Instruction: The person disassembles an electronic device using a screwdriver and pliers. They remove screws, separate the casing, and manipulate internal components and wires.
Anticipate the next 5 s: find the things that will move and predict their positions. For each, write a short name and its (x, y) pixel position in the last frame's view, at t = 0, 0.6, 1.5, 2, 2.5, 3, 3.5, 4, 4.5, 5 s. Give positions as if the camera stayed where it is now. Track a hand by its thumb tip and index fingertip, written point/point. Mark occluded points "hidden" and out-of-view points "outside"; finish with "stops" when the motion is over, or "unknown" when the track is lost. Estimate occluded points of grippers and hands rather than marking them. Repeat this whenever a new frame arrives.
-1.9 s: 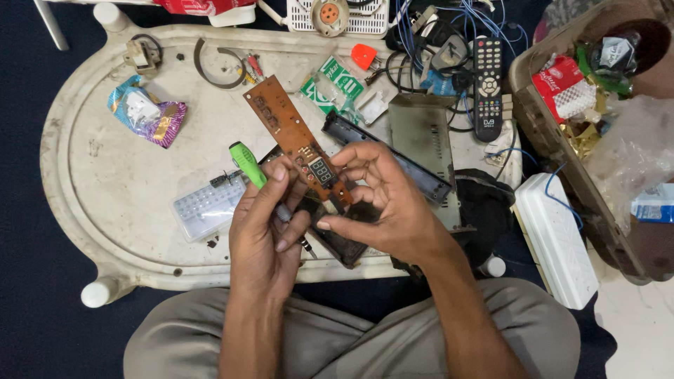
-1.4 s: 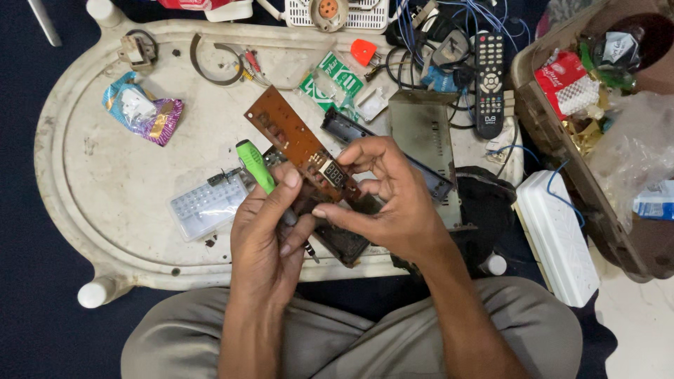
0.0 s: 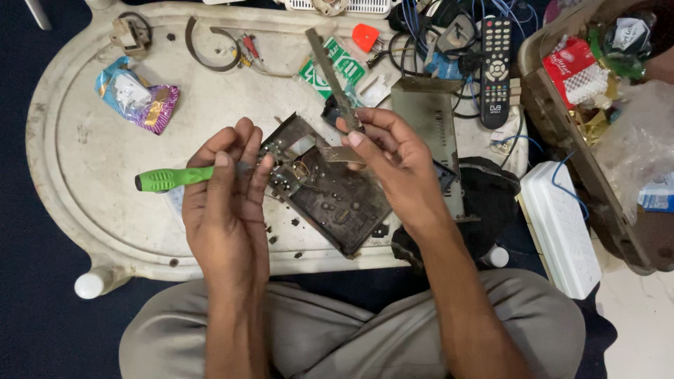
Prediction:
green-handled screwdriver: (200, 175) (257, 172) (258, 177) (257, 193) (245, 189) (230, 183) (227, 180) (224, 181) (224, 180) (232, 180)
narrow display circuit board with ribbon cable: (334, 86) (326, 101) (350, 96) (350, 96) (350, 96) (372, 95) (370, 91) (352, 79) (339, 66) (329, 72)
metal set-top box chassis with circuit boards: (324, 189) (324, 189) (319, 193) (316, 190) (328, 175) (332, 161) (331, 156) (328, 156) (326, 151) (325, 151)
left hand: (221, 161)/(230, 136) (289, 172)/(286, 160) (282, 178)/(282, 183) (281, 202)/(267, 208) (271, 193)/(272, 190) (246, 187)/(255, 178) (244, 187)/(254, 176) (242, 187)/(253, 179) (245, 188)/(252, 182) (251, 187)/(259, 176)
right hand: (357, 139)/(356, 115) (362, 153)/(351, 113) (360, 192)/(370, 178) (355, 176)/(359, 171) (379, 157)/(375, 166) (395, 147)/(386, 153) (399, 143)/(388, 150) (398, 147)/(389, 153) (403, 150)/(396, 151) (405, 156)/(405, 157)

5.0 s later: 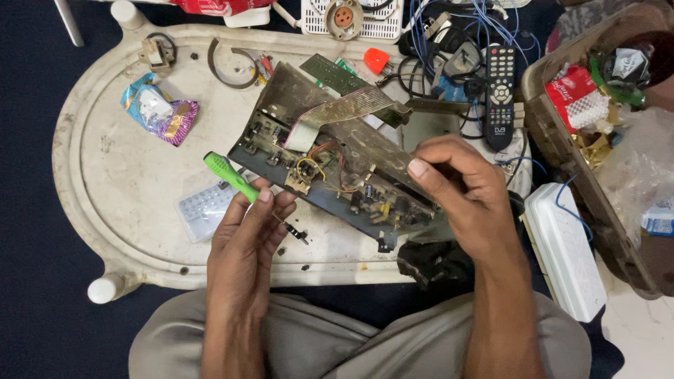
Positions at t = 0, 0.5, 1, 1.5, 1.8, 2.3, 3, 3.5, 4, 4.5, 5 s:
green-handled screwdriver: (244, 187) (244, 188) (241, 187) (243, 190) (240, 193) (243, 202) (273, 248) (252, 248) (252, 244) (212, 210) (241, 207)
narrow display circuit board with ribbon cable: (351, 91) (340, 104) (347, 102) hidden hidden hidden (318, 132) (313, 130) (313, 129) (315, 136) (323, 139)
metal set-top box chassis with circuit boards: (337, 163) (336, 165) (340, 166) (349, 168) (353, 163) (353, 194) (362, 195) (359, 198) (360, 198) (340, 201) (335, 208)
left hand: (263, 195)/(270, 184) (262, 194)/(270, 189) (266, 196)/(271, 193) (270, 202)/(272, 197) (266, 205)/(272, 197) (285, 222)/(295, 198) (323, 272)/(331, 246) (302, 272)/(318, 249) (300, 269)/(322, 242) (261, 225)/(256, 197) (262, 207)/(246, 178)
right hand: (414, 171)/(414, 172) (409, 176)/(409, 172) (420, 172)/(422, 172) (441, 168)/(433, 166) (441, 165)/(433, 167) (395, 181)/(388, 187) (377, 197)/(364, 202) (381, 196)/(362, 193) (379, 193)/(361, 196) (365, 197)/(347, 200) (371, 205)/(362, 204)

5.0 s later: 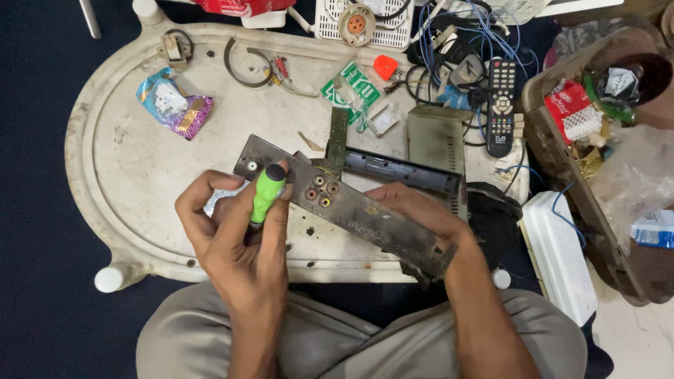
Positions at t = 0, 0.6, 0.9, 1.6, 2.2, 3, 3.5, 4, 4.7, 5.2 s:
green-handled screwdriver: (264, 200) (300, 192) (326, 194) (344, 175) (341, 177) (318, 177) (259, 155) (277, 165) (283, 179) (284, 181)
narrow display circuit board with ribbon cable: (337, 141) (343, 131) (350, 132) hidden hidden hidden hidden (351, 118) hidden hidden
metal set-top box chassis with circuit boards: (345, 206) (342, 200) (349, 197) (348, 186) (355, 183) (354, 178) (350, 172) (356, 174) (362, 163) (366, 161)
left hand: (283, 201)/(270, 173) (306, 198)/(300, 170) (325, 200)/(328, 165) (336, 181)/(335, 151) (340, 186)/(344, 145) (337, 172)/(328, 143) (275, 155)/(288, 134) (312, 172)/(314, 144) (334, 192)/(322, 161) (342, 194)/(329, 169)
right hand: (377, 206)/(367, 206) (361, 198)/(349, 161) (336, 216)/(342, 149) (342, 207)/(352, 149) (341, 203)/(364, 147) (334, 200)/(365, 147) (339, 196)/(363, 147) (343, 204)/(383, 158) (346, 203)/(391, 171) (347, 196)/(400, 175)

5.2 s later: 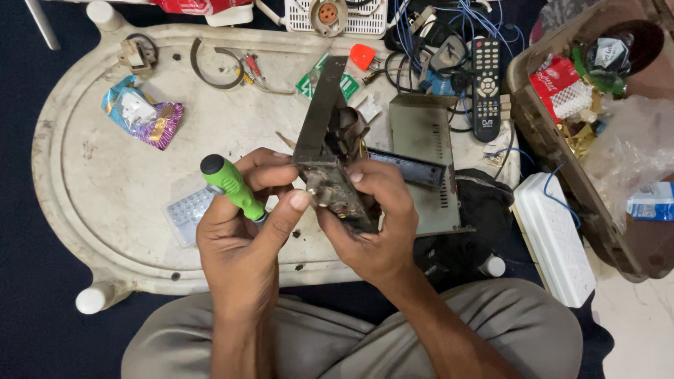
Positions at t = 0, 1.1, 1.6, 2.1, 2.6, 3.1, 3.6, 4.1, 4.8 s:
green-handled screwdriver: (239, 194) (236, 197) (226, 200) (236, 197) (237, 198) (286, 194) (314, 193) (307, 184) (311, 178)
left hand: (305, 202)/(288, 176) (293, 202)/(286, 179) (311, 209)/(287, 201) (313, 207)/(295, 195) (310, 205)/(294, 186) (320, 197)/(304, 174) (318, 194)/(299, 170) (317, 189)/(295, 171) (317, 181)/(304, 163)
right hand: (317, 201)/(365, 177) (324, 202)/(355, 184) (319, 216)/(366, 173) (326, 222)/(367, 170) (322, 218)/(364, 168) (317, 202)/(364, 161) (310, 203)/(351, 163) (308, 204)/(348, 166) (311, 206)/(347, 153)

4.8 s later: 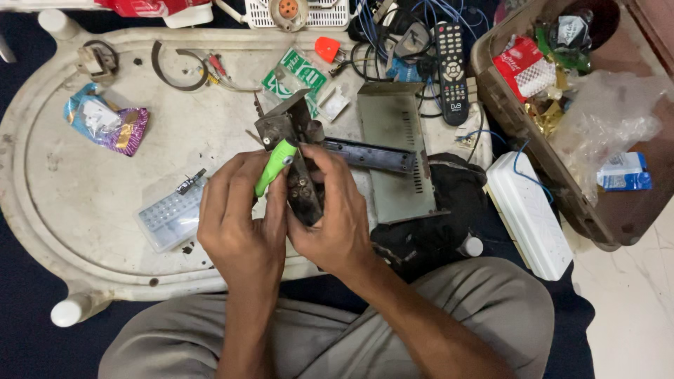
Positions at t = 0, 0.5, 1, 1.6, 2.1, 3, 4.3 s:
green-handled screwdriver: (272, 171) (264, 175) (262, 180) (235, 173) (233, 165) (235, 173) (239, 175)
metal set-top box chassis with circuit boards: (297, 163) (302, 172) (305, 178) (302, 176) (301, 173) (296, 174) (301, 180)
left hand: (278, 173)/(262, 156) (280, 171)/(264, 156) (283, 183)/(271, 159) (248, 181)/(251, 144) (246, 175)/(253, 157) (287, 191)/(256, 161) (293, 190)/(241, 165)
right hand: (278, 198)/(306, 143) (291, 203)/(308, 155) (305, 195)/(317, 155) (298, 194)/(316, 150) (298, 198)/(316, 147) (305, 197)/(308, 152) (307, 193)/(296, 151)

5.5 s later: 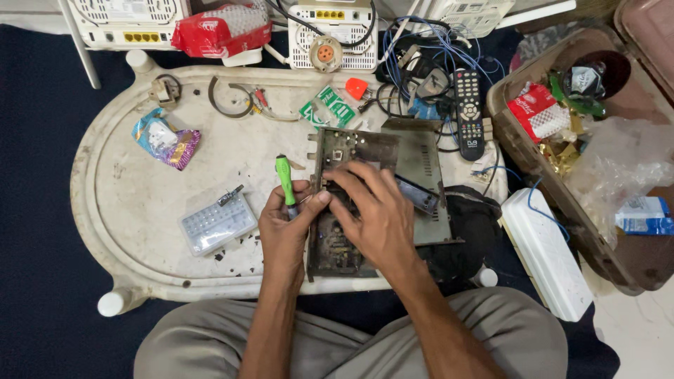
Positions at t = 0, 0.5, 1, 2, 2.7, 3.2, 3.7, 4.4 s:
green-handled screwdriver: (286, 186) (263, 190) (257, 190) (284, 188) (286, 182) (286, 182) (283, 180) (256, 179)
metal set-top box chassis with circuit boards: (348, 203) (336, 197) (332, 190) (334, 184) (334, 192) (330, 193) (329, 193) (338, 196)
left hand: (321, 196)/(306, 184) (302, 194)/(285, 188) (309, 194)/(278, 185) (330, 204)/(302, 188) (311, 187)/(299, 172) (305, 185)/(293, 170) (304, 186)/(292, 171) (266, 193)/(264, 160)
right hand: (332, 199)/(330, 173) (361, 176)/(367, 151) (353, 176)/(360, 147) (332, 187)/(340, 172) (327, 197)/(335, 182) (322, 200)/(330, 187) (322, 201)/(329, 186) (336, 191)/(347, 184)

